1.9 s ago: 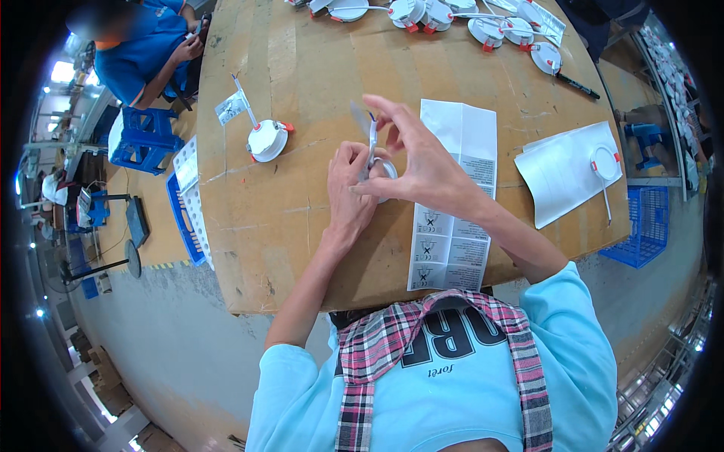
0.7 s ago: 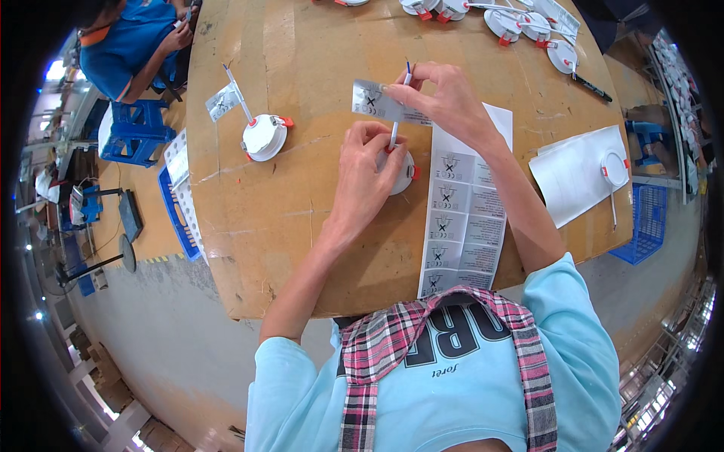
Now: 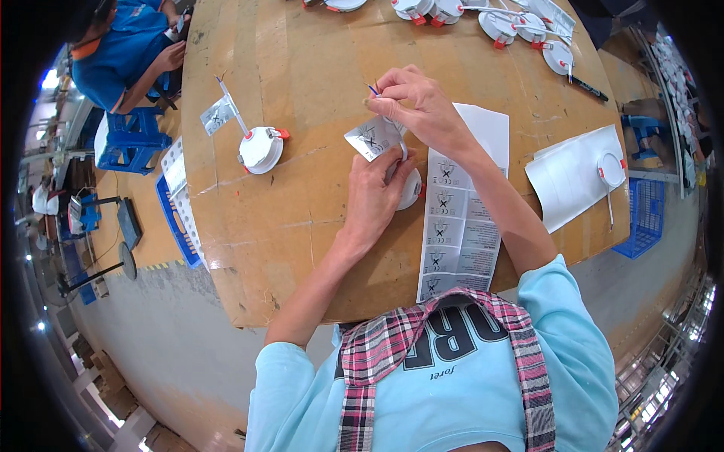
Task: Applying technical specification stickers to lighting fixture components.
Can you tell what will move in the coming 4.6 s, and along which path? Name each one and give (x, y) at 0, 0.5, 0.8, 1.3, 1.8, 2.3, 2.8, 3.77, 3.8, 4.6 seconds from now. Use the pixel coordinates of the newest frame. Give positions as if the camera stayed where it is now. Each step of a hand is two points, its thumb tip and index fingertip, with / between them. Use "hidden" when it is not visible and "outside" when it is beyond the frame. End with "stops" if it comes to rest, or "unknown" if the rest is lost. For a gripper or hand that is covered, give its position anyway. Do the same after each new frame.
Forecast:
white round downlight with red clips and cable: (403, 186) (406, 185) (397, 185) (390, 187) (387, 197) stops
silver specification sticker: (379, 134) (387, 117) (395, 117) (390, 126) (393, 150) (392, 145) (393, 132) (392, 132) (392, 132) (398, 136)
left hand: (407, 164)/(406, 157) (405, 162)/(400, 150) (399, 159)/(382, 138) (388, 91)/(382, 96) (351, 70)/(362, 75) (383, 136)/(377, 138) (381, 123)/(375, 128) (375, 124)/(374, 127) (376, 124)/(374, 127) (385, 134)/(383, 126)
right hand: (376, 106)/(377, 104) (392, 93)/(403, 97) (404, 116)/(401, 105) (402, 121)/(406, 114) (417, 146)/(422, 136) (414, 139)/(411, 120) (411, 128)/(408, 118) (407, 126)/(403, 121) (407, 126)/(402, 121) (417, 112)/(413, 108)

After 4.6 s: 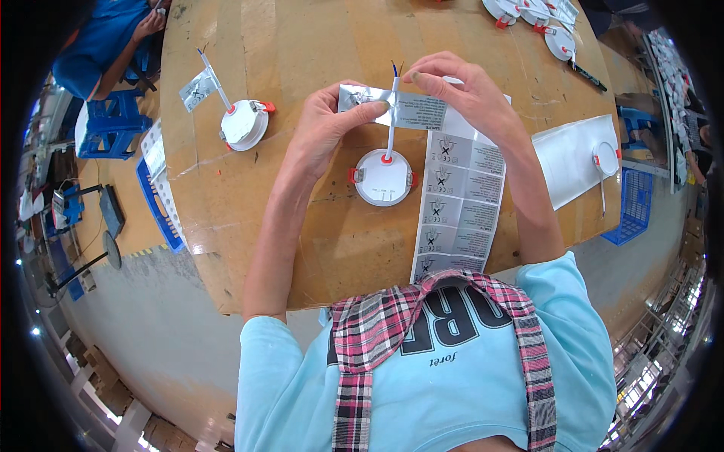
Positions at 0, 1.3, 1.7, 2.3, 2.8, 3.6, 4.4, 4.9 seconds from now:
silver specification sticker: (393, 108) (387, 103) (393, 108) (378, 130) (392, 126) (393, 113) stops
left hand: (379, 106)/(376, 98) (383, 99)/(371, 94) (397, 68)/(382, 68) (390, 72)/(379, 79) (371, 98)/(370, 89) (382, 96)/(378, 97) stops
right hand: (415, 84)/(409, 80) (403, 106)/(395, 75) (399, 104)/(392, 65) (393, 130)/(400, 118) (405, 119)/(407, 115) (410, 103)/(404, 93) stops

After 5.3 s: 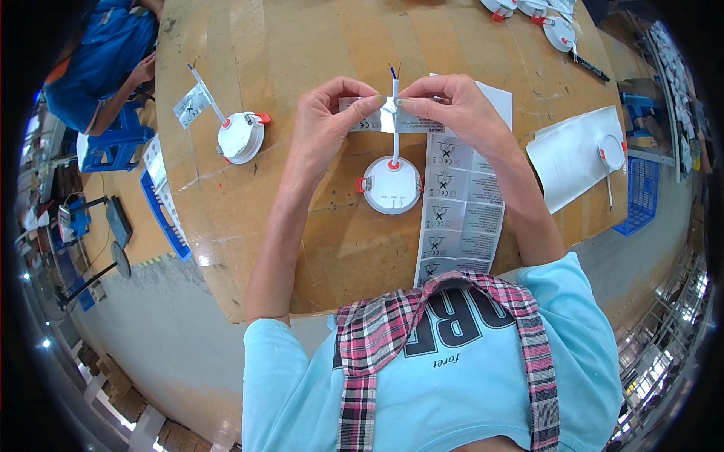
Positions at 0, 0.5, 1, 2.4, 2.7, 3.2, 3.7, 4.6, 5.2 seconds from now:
white round downlight with red clips and cable: (391, 185) (389, 189) (389, 187) (392, 180) (392, 181) (390, 179) (387, 181) (373, 184) (381, 194)
silver specification sticker: (393, 115) (394, 118) (390, 115) (373, 122) (374, 119) (373, 117) (366, 122) (370, 119) (370, 180)
left hand: (379, 99)/(376, 99) (381, 100)/(375, 83) (375, 154)/(356, 139) (376, 135)/(367, 129) (362, 126)/(367, 126) (357, 129)/(366, 127) (344, 131)/(353, 125) (373, 81)/(366, 87) (374, 88)/(372, 91)
right hand: (407, 106)/(398, 105) (408, 109)/(402, 107) (412, 111)/(402, 105) (394, 115)/(399, 109) (394, 126)/(406, 115) (394, 120)/(401, 109) (399, 114)/(399, 97) (382, 108)/(381, 100) (397, 165)/(399, 159)

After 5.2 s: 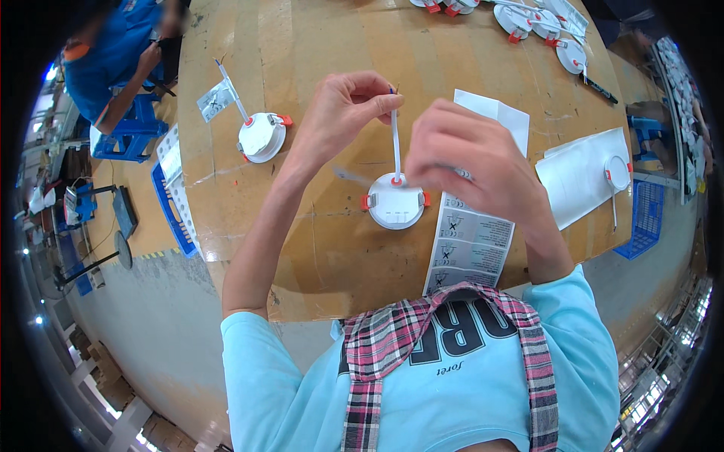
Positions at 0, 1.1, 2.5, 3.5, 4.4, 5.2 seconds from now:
silver specification sticker: (390, 184) (397, 133) (399, 131) (402, 132) (403, 128) (398, 113)
left hand: (396, 99)/(394, 102) (383, 125)/(377, 126) (389, 132)/(379, 126) (402, 143)/(393, 122) (411, 191)/(402, 167) (402, 166)/(401, 168)
right hand: (416, 171)/(420, 166) (413, 124)/(412, 106) (413, 130)/(408, 103) (411, 127)/(420, 132) (412, 122)/(418, 123) (438, 101)/(440, 95)

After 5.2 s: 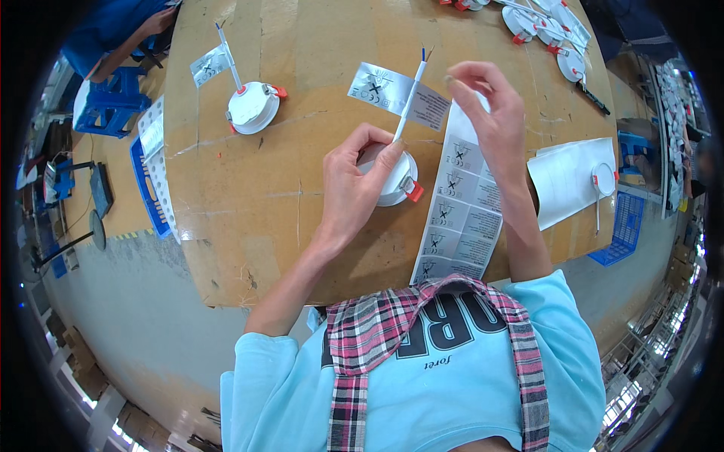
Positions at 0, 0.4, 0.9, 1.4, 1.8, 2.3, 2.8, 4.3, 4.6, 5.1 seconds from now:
white round downlight with red clips and cable: (390, 177) (402, 176) (398, 170) (401, 167) (398, 169) (390, 163) (390, 164) (387, 178) (389, 175) (388, 161)
silver specification sticker: (399, 95) (413, 111) (413, 119) (414, 108) (414, 106) (410, 102) (410, 108) (440, 109) (420, 114) (414, 135)
left hand: (399, 149)/(397, 151) (405, 156)/(403, 148) (380, 87)/(398, 82) (403, 103)/(410, 99) (403, 98)/(409, 100) (351, 78)/(363, 65) (438, 76)/(436, 65) (402, 197)/(392, 138) (409, 196)/(394, 141) (409, 177)/(359, 118)
right hand: (444, 87)/(445, 82) (432, 104)/(431, 99) (435, 126)/(438, 119) (435, 108)/(437, 101) (431, 110)/(437, 104) (436, 96)/(431, 94) (445, 90)/(422, 83) (454, 102)/(435, 82) (428, 119)/(413, 108) (428, 139)/(428, 80)

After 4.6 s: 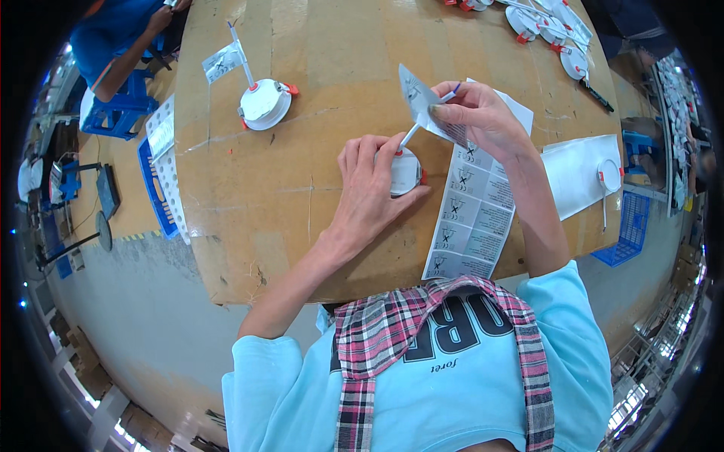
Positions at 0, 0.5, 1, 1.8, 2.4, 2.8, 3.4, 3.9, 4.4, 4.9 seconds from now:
silver specification sticker: (430, 111) (425, 131) (397, 131) (397, 103) (396, 102) (396, 101) (396, 105) (399, 105) (405, 108) (407, 101)
left hand: (420, 193)/(405, 138) (420, 174)/(370, 116) (395, 125)/(386, 112) (387, 96)/(383, 91) (383, 95)/(379, 90) (379, 93)/(377, 88) (388, 99)/(387, 93) (398, 101)/(396, 97) (389, 94)/(393, 94) (413, 169)/(398, 139)
right hand: (438, 116)/(423, 105) (439, 134)/(437, 78) (418, 135)/(417, 74) (420, 104)/(417, 69) (418, 103)/(416, 74) (418, 102)/(419, 74) (433, 94)/(423, 86) (413, 104)/(415, 104) (415, 103)/(421, 110) (424, 93)/(427, 105)

